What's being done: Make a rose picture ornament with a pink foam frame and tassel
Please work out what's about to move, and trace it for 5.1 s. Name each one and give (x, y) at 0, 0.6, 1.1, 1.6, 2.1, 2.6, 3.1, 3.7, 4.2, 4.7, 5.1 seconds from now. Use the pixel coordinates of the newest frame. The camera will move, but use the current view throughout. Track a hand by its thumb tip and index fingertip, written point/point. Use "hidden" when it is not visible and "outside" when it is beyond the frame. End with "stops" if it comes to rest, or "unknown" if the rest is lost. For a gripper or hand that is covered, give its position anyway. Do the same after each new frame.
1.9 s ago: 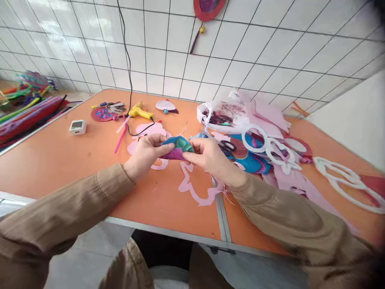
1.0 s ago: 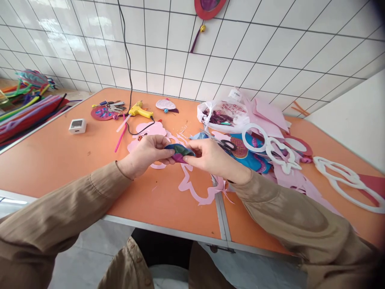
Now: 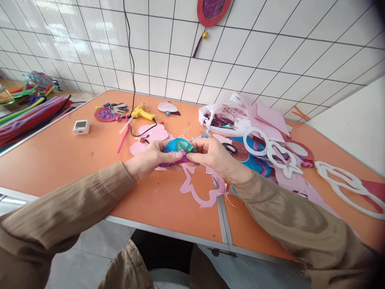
blue fabric with pink rose print: (178, 150) (177, 154) (177, 150) (178, 150) (177, 142) (184, 132) (184, 135) (184, 135) (183, 136) (182, 134) (181, 133)
black-handled scissors: (229, 149) (229, 149) (229, 149) (225, 146) (232, 133) (225, 144) (215, 148) (212, 151) stops
left hand: (190, 155)/(185, 154) (185, 158)/(180, 156) (185, 155)/(179, 156) (188, 153)/(177, 155) (187, 143)/(176, 146) (191, 134)/(181, 137) (192, 135)/(182, 140) (191, 137)/(182, 140) (191, 137)/(183, 140) (189, 136)/(178, 139) (186, 135)/(182, 136)
right hand: (185, 159)/(188, 158) (181, 160)/(190, 161) (222, 143)/(221, 143) (224, 149)/(218, 144) (223, 140)/(219, 128) (212, 150)/(206, 155) (202, 158)/(205, 160) (197, 162)/(205, 161) (196, 161)/(205, 163) (196, 162)/(207, 165) (196, 163)/(208, 167)

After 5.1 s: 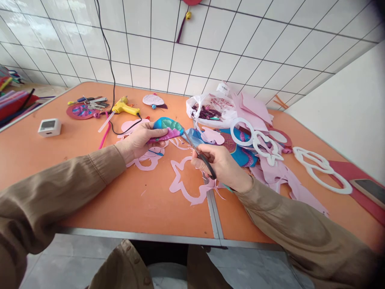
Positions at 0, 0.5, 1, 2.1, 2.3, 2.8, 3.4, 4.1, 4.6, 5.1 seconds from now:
blue fabric with pink rose print: (167, 129) (164, 128) (164, 130) (171, 140) (171, 140) (168, 140) (165, 141) (170, 131) (166, 131) (163, 130)
left hand: (172, 131)/(168, 132) (170, 132)/(165, 131) (170, 135)/(166, 132) (176, 146)/(171, 144) (176, 145)/(171, 144) (175, 144)/(169, 145) (171, 145)/(166, 145) (169, 141)/(170, 133) (171, 130)/(165, 132) (170, 127)/(162, 128)
right hand: (184, 161)/(196, 163) (182, 163)/(195, 164) (188, 164)/(195, 165) (186, 166)/(192, 165) (186, 167)/(192, 165) (185, 167)/(193, 165) (183, 169)/(194, 168) (186, 161)/(196, 161) stops

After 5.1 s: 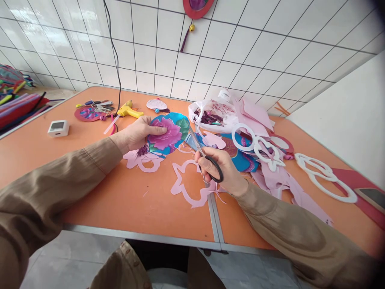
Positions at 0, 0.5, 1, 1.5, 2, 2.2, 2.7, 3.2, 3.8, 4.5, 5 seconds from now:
blue fabric with pink rose print: (167, 133) (166, 132) (169, 139) (170, 144) (170, 144) (169, 144) (167, 142) (162, 135) (157, 132) (160, 131) (164, 137)
black-handled scissors: (201, 153) (201, 153) (204, 154) (204, 155) (204, 155) (204, 156) (204, 155) (202, 157) (199, 159) stops
left hand: (173, 130)/(165, 131) (171, 131)/(165, 130) (174, 139)/(167, 137) (176, 144)/(167, 141) (175, 142)/(167, 143) (174, 142)/(167, 143) (173, 139)/(165, 140) (169, 130)/(157, 133) (165, 126)/(159, 127) (167, 124)/(162, 128) (171, 129)/(166, 131)
right hand: (189, 163)/(198, 163) (192, 161)/(196, 163) (202, 159)/(196, 163) (201, 159)/(198, 164) (200, 159)/(199, 165) (199, 158)/(199, 164) (197, 160)/(200, 166) (194, 163)/(198, 167) (188, 169)/(197, 169) (187, 172)/(196, 171) (192, 168)/(195, 170)

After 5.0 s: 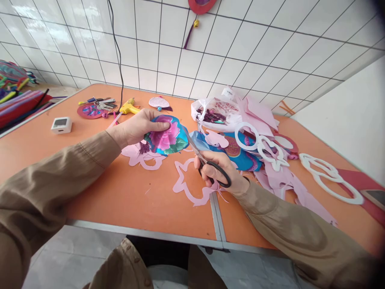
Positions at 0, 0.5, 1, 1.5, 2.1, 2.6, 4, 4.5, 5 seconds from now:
blue fabric with pink rose print: (166, 135) (168, 138) (169, 137) (173, 143) (170, 144) (171, 147) hidden (180, 139) (188, 145)
black-handled scissors: (202, 158) (202, 159) (203, 158) (205, 156) (217, 141) (217, 146) (208, 153) (208, 149) (211, 153)
left hand: (174, 127)/(168, 129) (180, 132)/(170, 132) (179, 131)/(170, 133) (180, 138)/(173, 139) (181, 140)/(173, 139) (180, 141)/(173, 143) unknown
right hand: (195, 166)/(198, 168) (197, 167)/(197, 169) (194, 165)/(199, 167) (195, 161)/(200, 165) (201, 144)/(209, 146) (210, 151)/(219, 147) (202, 159)/(209, 157) (208, 155)/(208, 152) (197, 132)/(195, 127)

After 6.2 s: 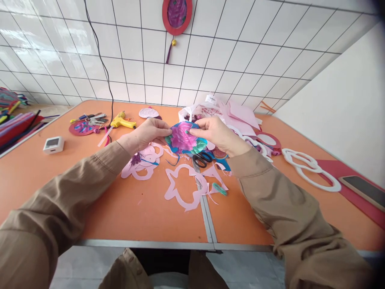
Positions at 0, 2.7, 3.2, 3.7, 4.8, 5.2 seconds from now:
blue fabric with pink rose print: (185, 138) (186, 143) (189, 146) (161, 170) (169, 138) (170, 137)
pink foam backing with red loop and tassel: (139, 155) hidden hidden (150, 144) (167, 127) (170, 127)

